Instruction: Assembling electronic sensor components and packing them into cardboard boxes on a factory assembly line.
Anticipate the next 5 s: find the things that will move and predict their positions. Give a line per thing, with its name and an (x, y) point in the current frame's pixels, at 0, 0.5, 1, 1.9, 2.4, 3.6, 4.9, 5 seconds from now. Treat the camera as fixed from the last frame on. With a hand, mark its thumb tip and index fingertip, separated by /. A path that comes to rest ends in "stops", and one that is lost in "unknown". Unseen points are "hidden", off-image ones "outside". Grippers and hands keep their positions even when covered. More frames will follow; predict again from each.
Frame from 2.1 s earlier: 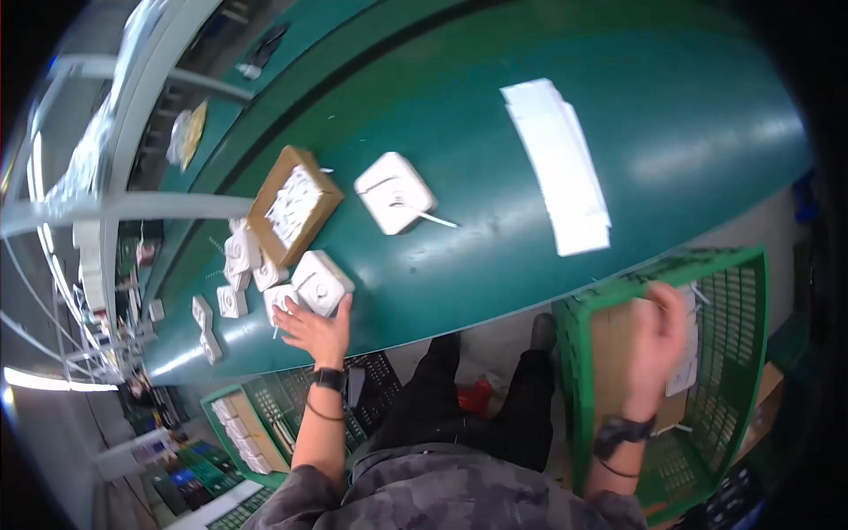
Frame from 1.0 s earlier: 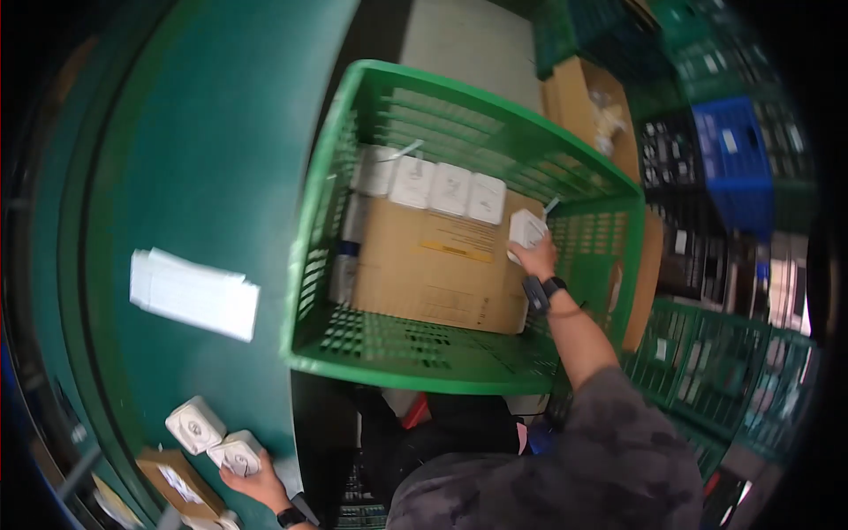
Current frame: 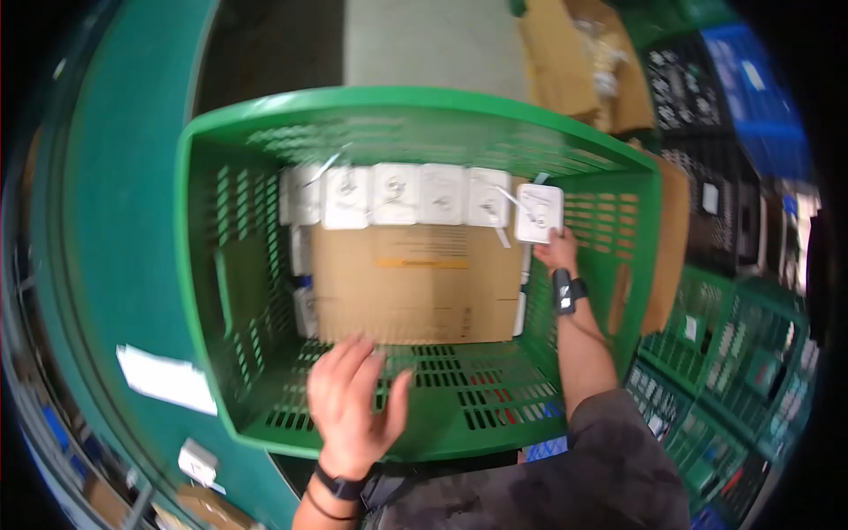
white square device: (199, 462) (208, 454) (202, 443) (230, 391) (312, 247) (302, 254) stops
white square device: outside outside outside outside (252, 463) (315, 352) hidden hidden
white square device: outside outside outside outside hidden (355, 251) hidden hidden
left hand: (398, 378)/(378, 350) (237, 488)/(230, 506) (268, 520)/outside outside (330, 488)/(261, 477) (344, 383)/(295, 346) (258, 513)/(247, 525) (263, 516)/(251, 528)
right hand: (547, 227)/(546, 224) (376, 271)/(372, 241) (226, 452)/(186, 450) (243, 420)/(236, 347) (305, 259)/(343, 227) (365, 257)/(379, 252) (265, 504)/(266, 502) (270, 510)/(271, 509)

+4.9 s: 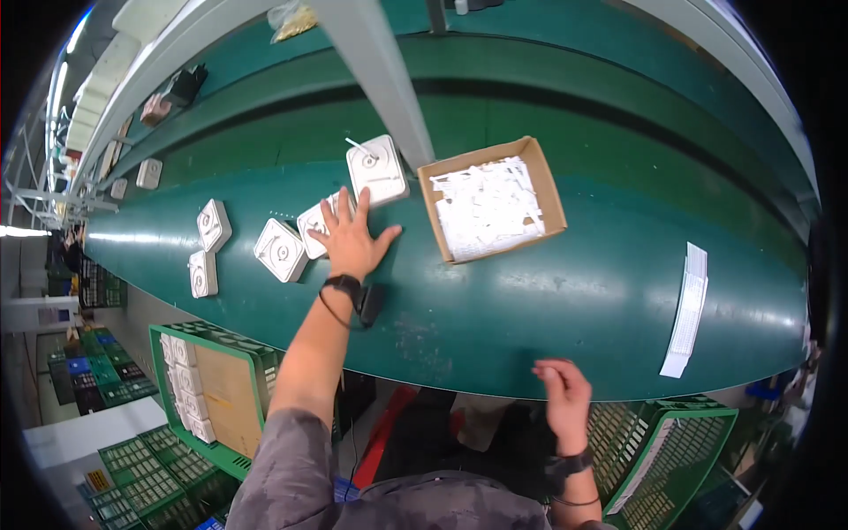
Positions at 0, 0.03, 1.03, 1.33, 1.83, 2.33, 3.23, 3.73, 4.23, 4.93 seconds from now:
white square device: (376, 170) (376, 170) (508, 335) (542, 331) (615, 479) (619, 474) (619, 474) (619, 474) (619, 474) hidden
white square device: (319, 227) (314, 234) (344, 313) (344, 293) (641, 443) (613, 479) (607, 498) (607, 498) (607, 498) hidden
left hand: (386, 231)/(355, 190) (382, 239)/(351, 199) (311, 307)/(268, 305) (368, 304)/(318, 282) (610, 479)/(674, 423) (603, 493)/(639, 476) (567, 510)/(580, 497) (583, 485)/(594, 475) (599, 454)/(601, 450) outside
right hand: (553, 371)/(547, 367) (531, 367)/(525, 363) (498, 373)/(514, 334) (511, 369)/(541, 334) (604, 470)/(610, 480) (609, 489)/(601, 479) (609, 511)/(605, 501) outside outside unknown

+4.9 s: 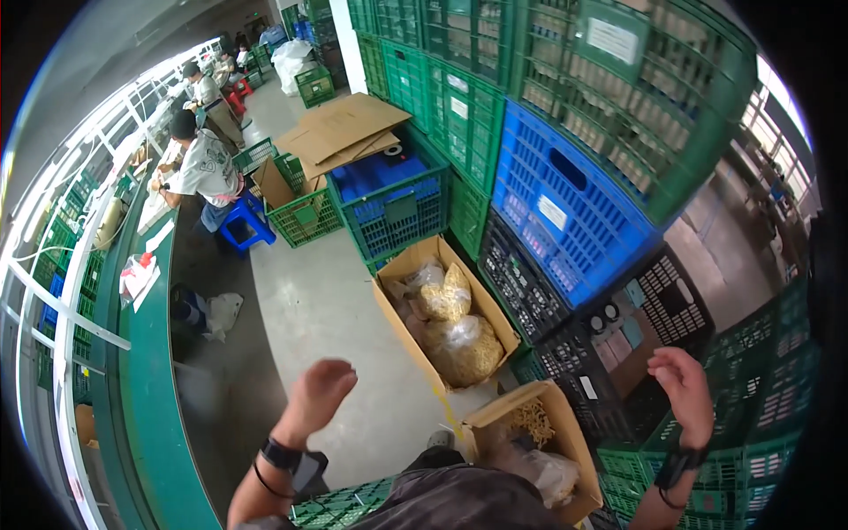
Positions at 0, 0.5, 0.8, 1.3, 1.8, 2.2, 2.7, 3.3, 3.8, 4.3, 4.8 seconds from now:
left hand: (353, 382)/(349, 371) (282, 333)/(284, 326) (305, 245)/(305, 246) (290, 207)/(283, 212) (296, 149)/(282, 147) (296, 177)/(289, 191) (303, 160)/(304, 175) (302, 154)/(307, 160) (306, 161)/(310, 169) stops
right hand: (660, 368)/(660, 351) (457, 241)/(454, 244) (400, 192)/(399, 196) (366, 154)/(376, 165) (380, 160)/(393, 163) (359, 160)/(368, 163) (405, 128)/(416, 130) (387, 142)/(411, 140) (392, 118)/(406, 120) (404, 139)/(411, 151) (389, 132)/(398, 133)

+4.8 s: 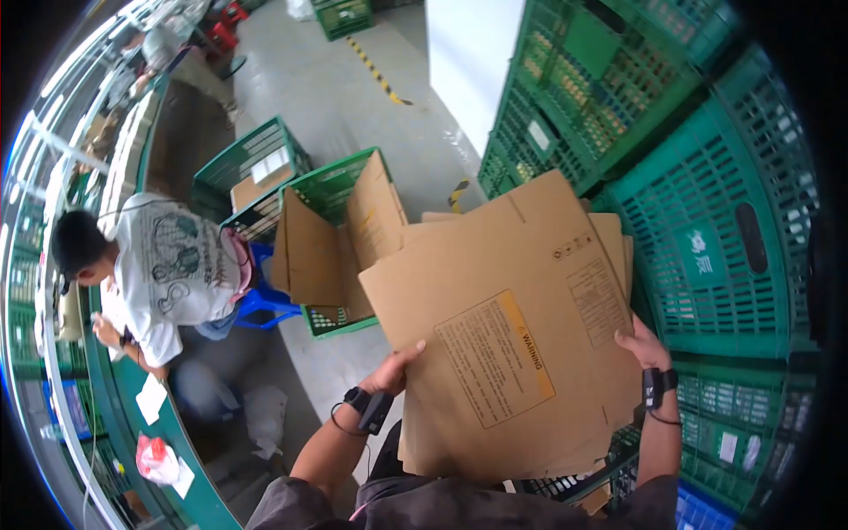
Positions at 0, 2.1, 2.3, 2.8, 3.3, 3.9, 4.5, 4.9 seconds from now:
stack of flat cardboard sheets: (504, 338) outside outside outside hidden hidden hidden hidden
left hand: (414, 345)/(428, 342) (437, 495)/(462, 471) outside/(541, 529) outside outside unknown
right hand: (609, 328)/(608, 303) outside outside outside outside outside outside outside

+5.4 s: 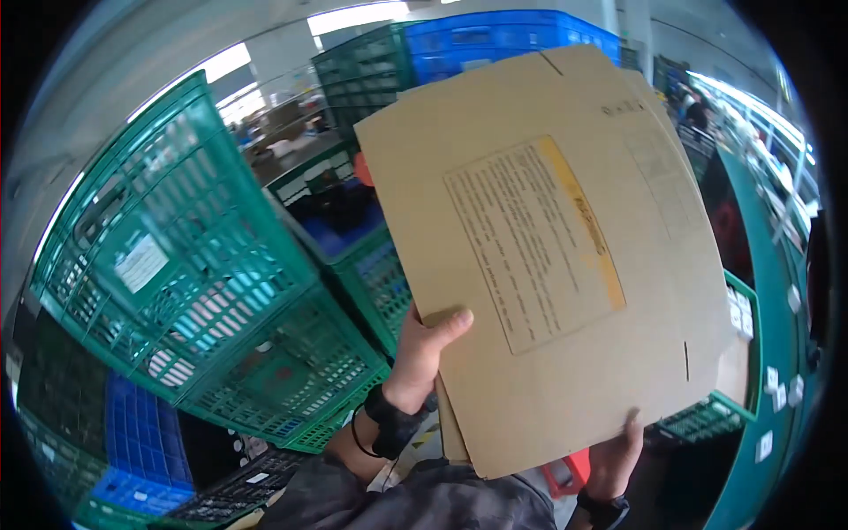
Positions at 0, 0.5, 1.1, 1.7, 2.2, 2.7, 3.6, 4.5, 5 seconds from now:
stack of flat cardboard sheets: (550, 258) (401, 187) (385, 189) hidden hidden hidden hidden hidden hidden
white square device: hidden hidden hidden (797, 390) (797, 390) (797, 390) (797, 390) hidden (755, 420)
left hand: (469, 312)/(461, 284) (316, 216)/(341, 214) (370, 274)/(325, 249) (507, 423)/(519, 410) (560, 418)/(556, 413) (707, 481)/(704, 479) (805, 305)/(808, 313) (787, 400)/(792, 393) (742, 418)/(741, 412)
right hand: (640, 413)/(627, 383) (493, 180)/(488, 171) (459, 178)/(436, 198) (647, 484)/(641, 486) outside outside (780, 424)/(779, 436) (748, 473)/(757, 467) (740, 452)/(755, 442)

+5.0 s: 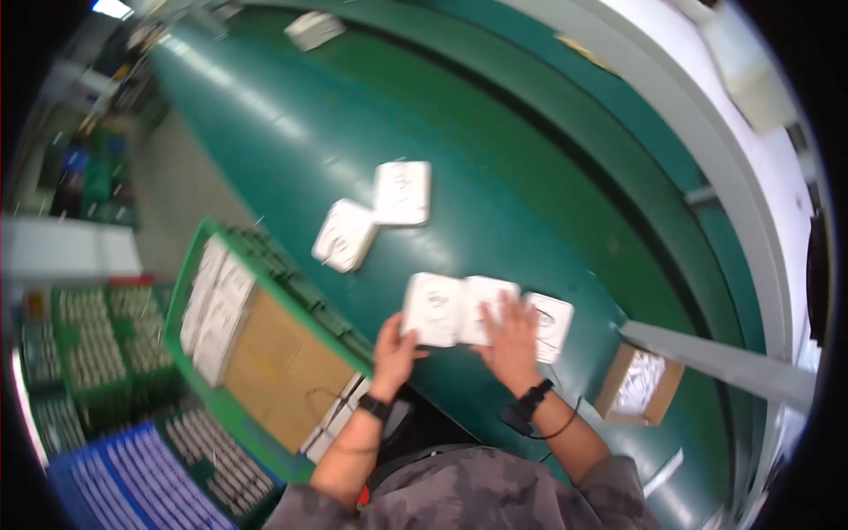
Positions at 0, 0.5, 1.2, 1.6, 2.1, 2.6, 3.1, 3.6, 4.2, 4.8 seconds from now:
white square device: (489, 309) (555, 343) (546, 343) stops
white square device: (435, 309) (505, 328) stops
white square device: (235, 285) (235, 285) (257, 279) (266, 328) (478, 301) (434, 310) stops
white square device: hidden (193, 376) (207, 357) (234, 383) (400, 310) (473, 324) stops
white square device: hidden (228, 308) (228, 308) (228, 308) (228, 308) (228, 308) (231, 322) (491, 220) (436, 223) (436, 223)
white square device: hidden (216, 340) (216, 340) (216, 340) (216, 340) (216, 340) (222, 346) (341, 303) (371, 294) (371, 294)
white square device: hidden (216, 259) (216, 259) (216, 259) (216, 259) (216, 259) (216, 259) (216, 259) (218, 253) (271, 212)
left hand: (414, 332)/(405, 311) (447, 354)/(431, 330) (241, 363)/(225, 350) (250, 390)/(233, 383) (399, 367)/(395, 347) (378, 361)/(376, 359) (243, 356)/(223, 347) (333, 340)/(340, 320) (254, 265)/(231, 252) (285, 233)/(261, 216)
right hand: (477, 351)/(486, 303) (545, 350)/(560, 313) (264, 297)/(258, 289) (270, 356)/(265, 333) (469, 332)/(481, 303) (328, 299)/(325, 280) (254, 337)/(235, 314) (489, 256)/(506, 222) (410, 280)/(409, 260) (391, 325)/(388, 306)

